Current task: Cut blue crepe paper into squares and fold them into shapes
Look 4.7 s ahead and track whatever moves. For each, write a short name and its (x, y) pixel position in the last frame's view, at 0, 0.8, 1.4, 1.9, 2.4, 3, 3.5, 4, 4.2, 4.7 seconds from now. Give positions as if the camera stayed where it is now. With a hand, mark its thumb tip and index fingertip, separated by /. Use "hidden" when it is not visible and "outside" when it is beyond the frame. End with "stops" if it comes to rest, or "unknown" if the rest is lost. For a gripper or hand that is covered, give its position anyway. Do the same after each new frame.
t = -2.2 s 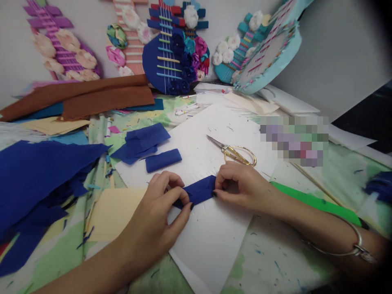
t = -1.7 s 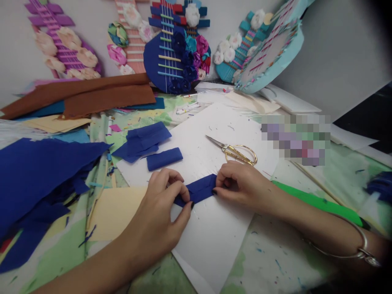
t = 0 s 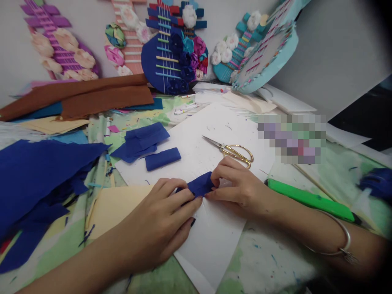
blue crepe paper piece: (200, 185) (199, 189) (198, 189) (197, 192) (191, 181) (187, 175) (191, 177) (187, 176) (181, 181) (186, 197)
left hand: (191, 217)/(208, 204) (185, 217)/(194, 216) (178, 219)/(187, 217) (173, 214)/(187, 213) (187, 190)/(190, 169) (181, 173)/(177, 173) (176, 167)/(180, 167) (169, 162)/(179, 158) (170, 160)/(176, 154) (195, 204)/(190, 158)
right hand: (215, 190)/(212, 201) (226, 183)/(227, 195) (228, 201)/(220, 204) (229, 194)/(225, 198) (199, 193)/(191, 174) (191, 184)/(193, 177) (206, 183)/(195, 170) (211, 192)/(199, 183) (208, 206)/(189, 193) (198, 197)/(191, 168)

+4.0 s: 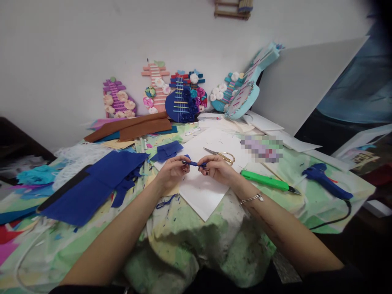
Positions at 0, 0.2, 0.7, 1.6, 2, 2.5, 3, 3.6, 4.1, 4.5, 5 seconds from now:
left hand: (186, 157)/(190, 157) (186, 156)/(189, 154) (198, 173)/(195, 155) (195, 167)/(195, 164) (194, 167)/(199, 165) (193, 166)/(198, 166) (195, 168)/(199, 166) (191, 165)/(191, 159) (195, 168)/(196, 161) (193, 165)/(190, 160) (192, 164)/(188, 165)
right hand: (205, 169)/(200, 165) (203, 172)/(195, 168) (199, 167)/(196, 158) (201, 163)/(203, 161) (200, 163)/(203, 160) (202, 163)/(204, 158) (200, 166)/(201, 161) (207, 159)/(209, 157) (200, 168)/(199, 163) (204, 162)/(204, 162) (204, 161)/(205, 161)

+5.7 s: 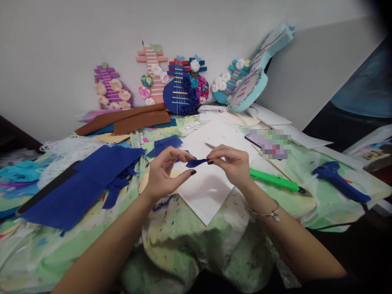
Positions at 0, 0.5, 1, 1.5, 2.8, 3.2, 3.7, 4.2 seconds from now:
blue crepe paper piece: (200, 162) (199, 162) (199, 162) (198, 162) (199, 161) (199, 168) stops
left hand: (194, 171)/(186, 162) (189, 163)/(187, 160) (193, 167)/(189, 163) (192, 163)/(181, 157) (193, 161)/(192, 164) (196, 168)/(197, 172) (196, 167)/(198, 173) (196, 173)/(196, 176)
right hand: (210, 159)/(209, 160) (206, 162)/(206, 162) (205, 161)/(206, 161) (205, 161)/(205, 161) (208, 161)/(207, 158) (202, 166)/(199, 167) (201, 170)/(199, 171) (203, 169)/(200, 171)

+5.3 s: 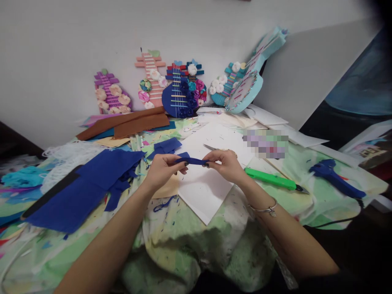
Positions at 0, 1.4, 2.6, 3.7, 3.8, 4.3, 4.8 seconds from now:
blue crepe paper piece: (192, 161) (206, 150) (204, 147) stops
blue crepe paper piece: (181, 155) (179, 158) (193, 169) (195, 160) (195, 160) (196, 160) (197, 165)
left hand: (188, 163)/(187, 167) (179, 156)/(177, 151) (183, 176)/(193, 170) (189, 181)/(195, 182) (189, 179)/(193, 180) (186, 176)/(191, 178) (190, 179)/(195, 183)
right hand: (207, 163)/(203, 163) (214, 154)/(212, 151) (209, 178)/(203, 181) (209, 176)/(206, 177) (209, 175)/(206, 176) (210, 174)/(206, 175) (208, 179)/(204, 184)

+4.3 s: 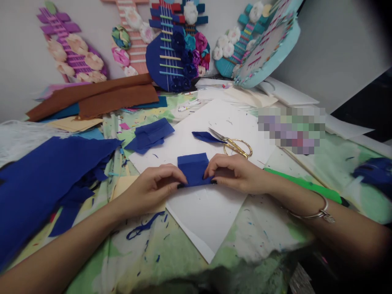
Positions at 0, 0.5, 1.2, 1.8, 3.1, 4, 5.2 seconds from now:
blue crepe paper piece: (194, 170) (196, 179) (195, 182) (196, 181) (197, 183) (198, 183) (195, 179)
left hand: (178, 183)/(186, 186) (185, 187)/(192, 192) (192, 189)/(195, 186) (189, 188)/(191, 186) (192, 191)/(195, 188) (193, 190)/(195, 191) (192, 211)/(204, 215)
right hand: (214, 181)/(209, 181) (211, 188)/(206, 195) (208, 189)/(200, 186) (207, 187)/(206, 182) (208, 191)/(200, 185) (207, 190)/(201, 187) (206, 192)/(200, 198)

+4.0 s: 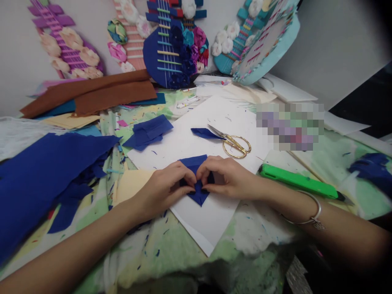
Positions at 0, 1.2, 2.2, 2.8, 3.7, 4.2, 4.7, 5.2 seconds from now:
left hand: (192, 186)/(194, 186) (191, 206)/(203, 210) (196, 227)/(206, 201) (198, 244)/(207, 203) (200, 239)/(208, 204) (191, 251)/(199, 214) (188, 241)/(200, 206) (186, 196)/(199, 186)
right hand: (206, 186)/(200, 183) (205, 188)/(199, 193) (206, 187)/(199, 192) (207, 191)/(199, 184) (209, 188)/(201, 177) (209, 189)/(203, 178) (215, 209)/(204, 210) (215, 209)/(204, 210)

